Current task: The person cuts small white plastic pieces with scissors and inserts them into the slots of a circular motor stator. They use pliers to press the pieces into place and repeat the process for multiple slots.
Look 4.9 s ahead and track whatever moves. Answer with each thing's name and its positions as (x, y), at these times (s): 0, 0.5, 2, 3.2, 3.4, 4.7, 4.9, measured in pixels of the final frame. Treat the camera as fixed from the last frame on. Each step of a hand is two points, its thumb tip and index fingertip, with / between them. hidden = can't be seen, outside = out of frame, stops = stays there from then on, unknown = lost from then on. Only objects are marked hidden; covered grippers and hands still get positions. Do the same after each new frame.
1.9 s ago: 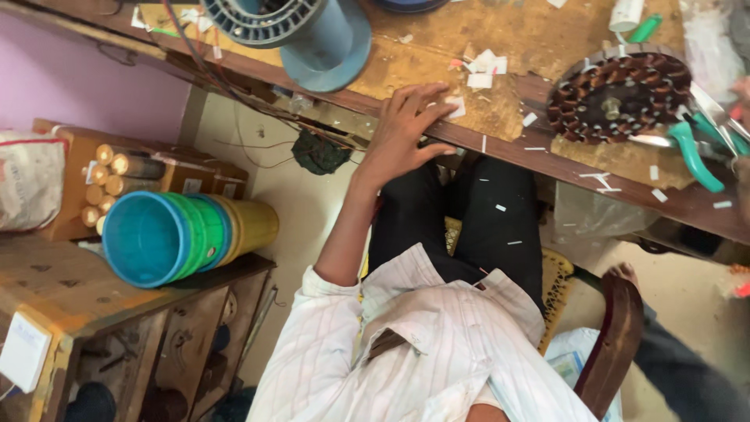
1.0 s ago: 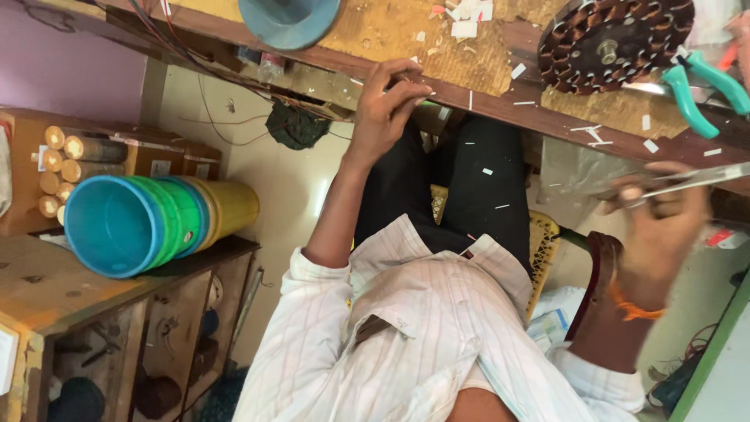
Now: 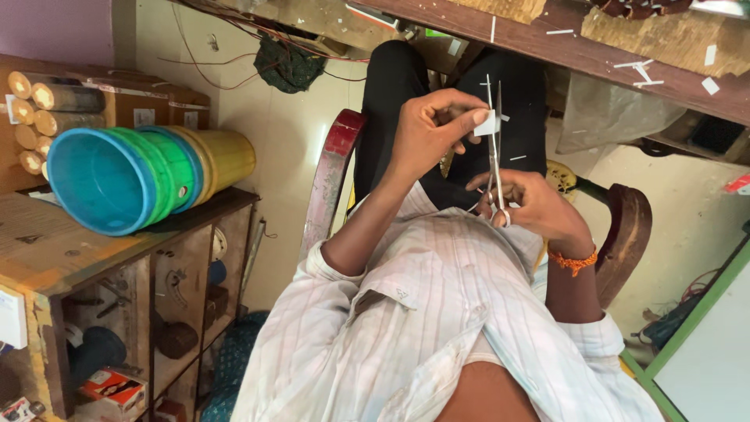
metal scissors: (496, 162) (492, 157) (595, 124) (489, 138) (489, 138) (490, 156) (490, 156)
small white plastic piece: (485, 122) (481, 122) (513, 134) (483, 91) (480, 89) (479, 105) (477, 107)
left hand: (479, 113)/(484, 109) (478, 111)/(480, 112) (504, 136)/(504, 130) (476, 86)/(480, 87) (473, 81)/(477, 85) (470, 101)/(474, 102) (469, 101)/(473, 104)
right hand: (486, 224)/(473, 189) (483, 219)/(474, 185) (517, 125)/(541, 119) (471, 198)/(467, 166) (475, 196)/(472, 178) (480, 214)/(475, 187) (484, 213)/(478, 191)

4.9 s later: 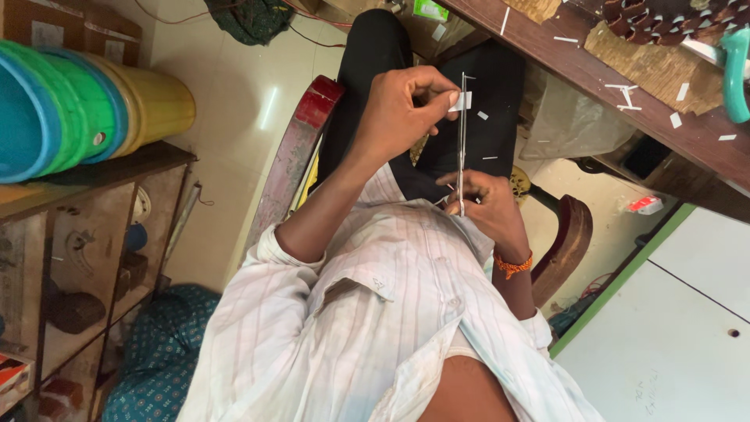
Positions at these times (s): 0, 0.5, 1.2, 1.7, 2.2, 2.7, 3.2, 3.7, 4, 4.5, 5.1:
metal scissors: (462, 152) (533, 108) outside outside stops
small white plastic piece: (462, 101) (460, 65) (421, 65) (451, 61) (475, 73) (480, 62) (498, 55) (504, 69) (479, 78) (483, 92) (482, 90)
left hand: (454, 93)/(457, 97) (451, 71)/(462, 47) (413, 65)/(418, 62) (447, 58)/(446, 59) (468, 69)/(472, 67) (473, 64)/(476, 59) (497, 66)/(502, 50) (502, 75)/(505, 64) (470, 82)/(470, 74) (470, 87)/(473, 86) (476, 90)/(471, 81)
right hand: (446, 209)/(442, 186) (489, 165)/(496, 135) outside (459, 66)/(457, 51) (483, 86)/(495, 71) (488, 67)/(486, 58) (501, 59)/(502, 53) (513, 73)/(519, 57) (488, 83)/(494, 70) (490, 102)/(499, 94) (485, 86)/(483, 76)

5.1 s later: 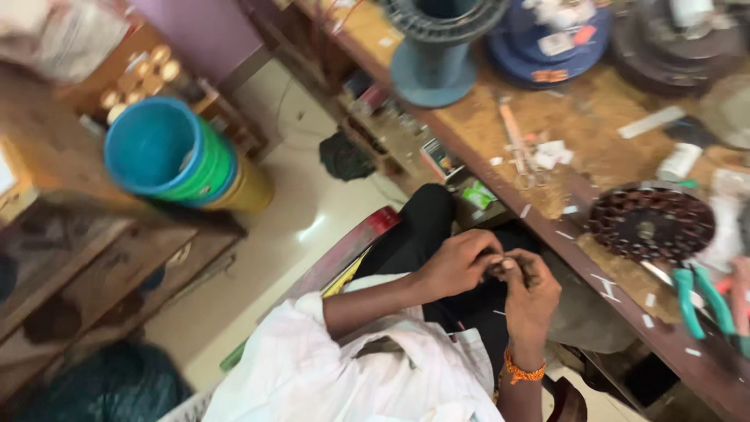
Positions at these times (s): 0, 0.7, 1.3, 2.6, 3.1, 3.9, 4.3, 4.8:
circular motor stator with shaft: (650, 223) (650, 223) (650, 223) (650, 251) (653, 254) (653, 261) (664, 264) (665, 256)
small white plastic piece: (504, 261) (514, 272) (535, 294) (669, 275) (673, 267) (672, 275) (677, 271) (673, 260)
left hand: (500, 258)/(498, 251) (503, 281)/(511, 265) (534, 296)/(546, 275) (641, 270)/(681, 233) (647, 277)/(694, 247) (655, 274)/(673, 252) (662, 274)/(670, 254) (640, 265)/(670, 239)
right hand: (506, 260)/(506, 254) (519, 272)/(522, 269) (548, 297)/(549, 295) (679, 279)/(688, 277) (687, 281)/(692, 277) (683, 285)/(696, 282) (684, 282)/(689, 281) (680, 274)/(680, 267)

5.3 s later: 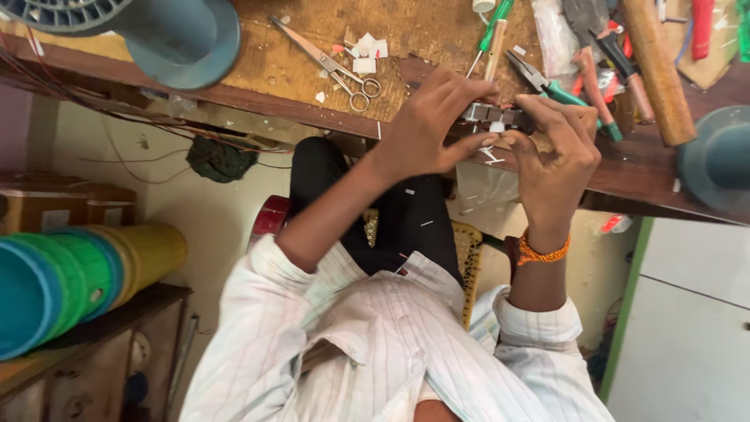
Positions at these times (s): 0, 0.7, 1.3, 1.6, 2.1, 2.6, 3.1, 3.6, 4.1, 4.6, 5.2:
circular motor stator with shaft: (492, 117) (482, 142) (480, 141) (474, 131) (492, 132) (500, 110) (492, 114) (496, 96) (499, 104) (498, 106) (485, 107)
small white plastic piece: (497, 127) (485, 166) (489, 161) hidden hidden hidden hidden hidden hidden hidden hidden
left hand: (494, 140)/(494, 87) (490, 171)/(480, 130) (487, 169)/(475, 135) (471, 158)/(461, 121) (484, 154)/(472, 112) (488, 131)/(467, 81) (496, 132)/(492, 93) (485, 128)/(507, 82) (488, 130)/(516, 91) (482, 126)/(519, 99) (484, 133)/(506, 86)
right hand: (495, 129)/(523, 100) (482, 162)/(508, 137) (481, 162)/(503, 147) (471, 149)/(518, 111) (499, 144)/(536, 121) (496, 134)/(534, 108) (557, 179)/(557, 170) (505, 143)/(525, 118) (499, 151)/(512, 130) (528, 137)/(518, 137) (509, 123)/(508, 127)

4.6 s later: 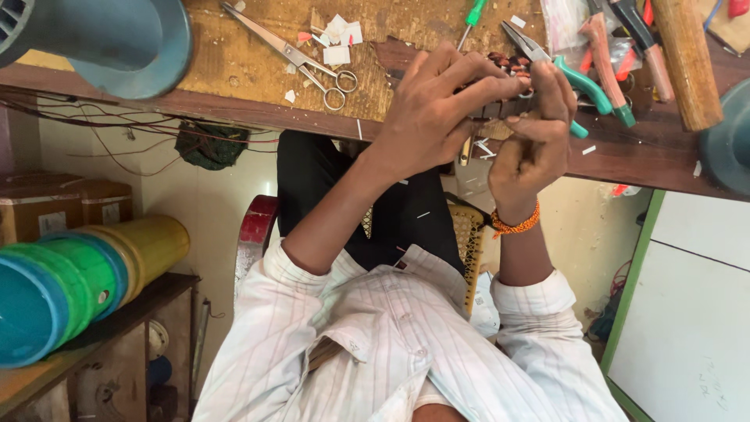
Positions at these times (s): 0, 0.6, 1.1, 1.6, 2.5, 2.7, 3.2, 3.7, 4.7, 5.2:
metal scissors: (299, 59) (299, 59) (299, 59) (299, 59) (299, 59) (299, 59) (309, 71) (347, 108) (380, 130) (370, 163)
circular motor stator with shaft: (492, 91) (477, 94) (490, 94) (481, 84) stops
small white plastic piece: (336, 55) (336, 55) (336, 55) (336, 55) (336, 55) (336, 55) (336, 55) (338, 28) (331, 47) (353, 106)
left hand: (477, 110)/(517, 82) (478, 121)/(502, 66) (492, 140)/(509, 95) (470, 119)/(474, 54) (300, 169)/(303, 163) (283, 153)/(281, 144) (303, 53)/(297, 40) (355, 33)/outside (328, 40)/(328, 23) (347, 94)/(348, 88)
right hand: (529, 119)/(517, 122) (507, 104)/(505, 111) (513, 124)/(532, 121) (595, 135)/(587, 119) (612, 120)/(624, 99) (531, 139)/(527, 132) (356, 97)/(354, 67) (370, 138)/(364, 78) (379, 191)/(375, 161) (381, 233)/(360, 189)

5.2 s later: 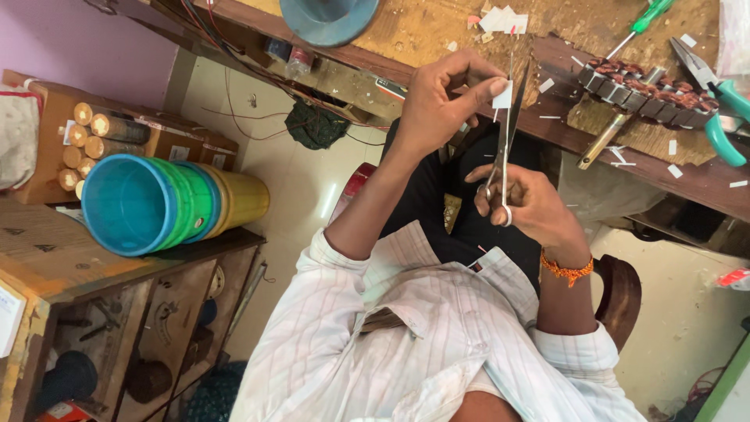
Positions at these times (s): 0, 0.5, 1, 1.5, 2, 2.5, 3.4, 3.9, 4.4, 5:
metal scissors: (507, 147) (512, 154) (504, 155) (505, 159) (569, 140) (550, 166) (530, 148) (593, 145) (484, 185) (482, 184)
small white plastic piece: (503, 95) (507, 98) (496, 100) (496, 106) (475, 99) (477, 179) (475, 180) (491, 170) (473, 141) (467, 141)
left hand: (500, 83)/(499, 80) (503, 87)/(502, 86) (491, 88)/(491, 87) (493, 92)/(489, 95) (477, 87)/(491, 81) (477, 183)/(480, 170) (474, 185)/(481, 175) (486, 167)/(493, 145) (469, 131)/(473, 125) (462, 131)/(465, 126)
right hand: (489, 221)/(471, 180) (504, 228)/(478, 190) (499, 222)/(481, 196) (493, 227)/(481, 196) (529, 203)/(509, 165) (491, 187)/(499, 167) (469, 181)/(486, 161) (501, 178)/(521, 161) (474, 252)/(460, 212) (477, 254)/(465, 217)

